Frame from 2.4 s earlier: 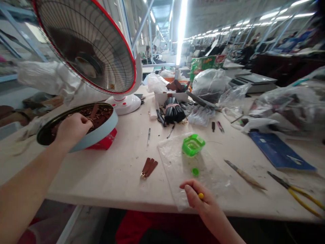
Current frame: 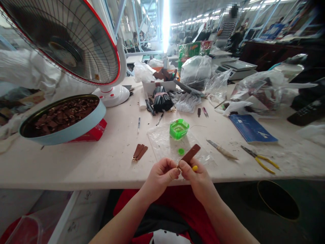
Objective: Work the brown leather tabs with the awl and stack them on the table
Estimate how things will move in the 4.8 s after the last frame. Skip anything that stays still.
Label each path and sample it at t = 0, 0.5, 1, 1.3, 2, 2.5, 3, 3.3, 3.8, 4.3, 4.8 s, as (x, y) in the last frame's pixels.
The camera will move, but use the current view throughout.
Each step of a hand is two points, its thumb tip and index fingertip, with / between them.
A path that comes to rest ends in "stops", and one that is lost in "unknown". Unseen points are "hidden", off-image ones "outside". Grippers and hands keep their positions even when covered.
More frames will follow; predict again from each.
yellow-handled awl: (194, 169) (200, 172) (196, 172) (194, 167) (195, 171) (198, 177) (195, 168) (191, 171) (194, 166) (197, 149) (208, 153)
brown leather tab: (190, 155) (194, 157) (190, 157) (184, 157) (190, 158) (194, 162) (186, 158) (186, 158) (185, 156) (175, 148) (174, 149)
left hand: (180, 171)/(175, 172) (181, 170)/(176, 171) (182, 174)/(177, 174) (182, 173)/(177, 174) (181, 172)/(176, 174) (180, 168)/(175, 170) (180, 171)/(177, 177) (177, 170)/(174, 173) (178, 167)/(176, 169) (170, 155)/(169, 160) (172, 156)/(171, 161)
right hand: (180, 162)/(182, 169) (186, 163)/(187, 172) (180, 165)/(182, 173) (180, 163)/(181, 172) (181, 166)/(180, 169) (182, 169)/(180, 172) (181, 165)/(181, 170) (178, 166)/(178, 170) (184, 159)/(185, 168) (197, 140)/(190, 145) (216, 143)/(204, 148)

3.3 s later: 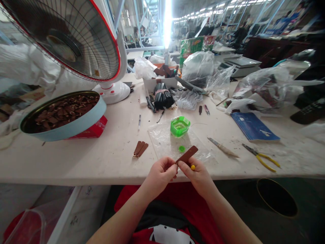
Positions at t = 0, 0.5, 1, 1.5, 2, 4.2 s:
yellow-handled awl: (192, 167) (195, 163) (199, 146) (210, 150) (210, 160) (167, 160)
brown leather tab: (187, 155) (186, 154) (176, 146) (175, 147) (183, 150) (141, 147)
left hand: (178, 166)/(175, 169) (179, 164)/(177, 166) (171, 152)/(170, 157) (173, 153)/(171, 158) (178, 162)/(176, 166) (114, 118)/(116, 120)
right hand: (179, 162)/(179, 166) (185, 156)/(186, 165) (198, 137)/(191, 142) (219, 140)/(206, 145) (222, 146)/(206, 154) (152, 156)/(154, 158)

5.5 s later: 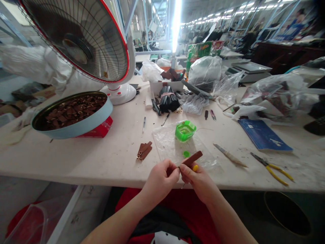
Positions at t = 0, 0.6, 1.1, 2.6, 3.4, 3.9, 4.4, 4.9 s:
yellow-handled awl: (195, 168) (193, 172) (197, 177) (193, 170) (204, 151) (216, 159) (216, 170) (205, 176)
brown leather tab: (191, 159) (188, 162) (193, 164) (188, 159) (178, 147) (182, 150) (190, 158) (194, 164)
left hand: (178, 170)/(175, 175) (184, 178)/(177, 174) (185, 177)/(176, 177) (178, 170)/(178, 175) (173, 154)/(171, 159) (177, 158)/(175, 163) (183, 168)/(179, 173) (183, 174)/(181, 179)
right hand: (181, 165)/(182, 171) (182, 168)/(182, 173) (183, 169)/(182, 172) (180, 165)/(182, 172) (204, 142)/(197, 147) (226, 148)/(212, 153) (230, 157)/(214, 163) (192, 168)/(193, 181)

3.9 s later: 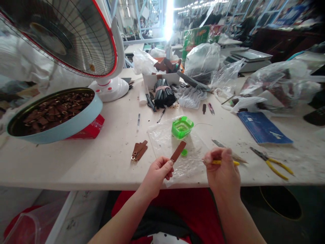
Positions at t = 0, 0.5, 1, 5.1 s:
yellow-handled awl: (216, 162) (217, 178) (204, 184) hidden
brown leather tab: (178, 152) (187, 163) (190, 170) hidden
left hand: (172, 162)/(170, 167) (178, 175)/(175, 180) (179, 182)/(176, 187) (59, 105)/(54, 106)
right hand: (227, 150)/(211, 155) (233, 162)/(213, 169) (189, 175)/(191, 189) unknown

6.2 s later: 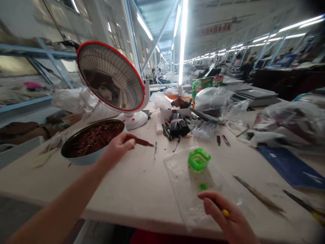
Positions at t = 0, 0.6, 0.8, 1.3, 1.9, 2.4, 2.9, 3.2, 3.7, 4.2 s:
yellow-handled awl: hidden (244, 228) (239, 225) (235, 218) (235, 225) (232, 224) (236, 226) (236, 230) (241, 236) (234, 237)
brown leather tab: (141, 142) (232, 204) (231, 204) (226, 200) (227, 205) (225, 204) (226, 203) (222, 205) (232, 214) (227, 212)
left hand: (133, 141)/(135, 139) (223, 225)/(215, 225) (219, 222)/(212, 225) (213, 215)/(208, 221) (213, 219)/(208, 225) (211, 219)/(208, 226) (214, 230)/(218, 235) (220, 234)/(210, 227) (222, 230)/(212, 231) (215, 224)/(215, 225)

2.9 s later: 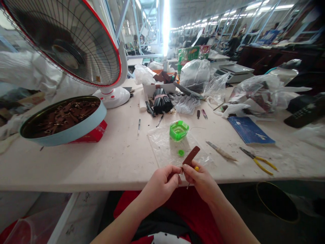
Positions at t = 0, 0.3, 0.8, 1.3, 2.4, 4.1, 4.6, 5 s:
yellow-handled awl: (196, 169) (195, 171) (197, 173) (193, 176) (200, 149) (184, 163) stops
brown leather tab: (191, 156) (187, 157) (194, 161) (192, 162) (171, 147) (158, 147) stops
left hand: (178, 174)/(182, 177) (182, 175)/(176, 173) (183, 171)/(176, 175) (181, 170)/(181, 172) (169, 153)/(168, 158) (151, 151)/(152, 153) (75, 111)/(72, 114) (84, 116)/(85, 116)
right hand: (183, 165)/(185, 170) (182, 168)/(182, 171) (184, 170)/(188, 175) (182, 167)/(182, 172) (201, 141)/(194, 145) (172, 158)/(172, 160) unknown

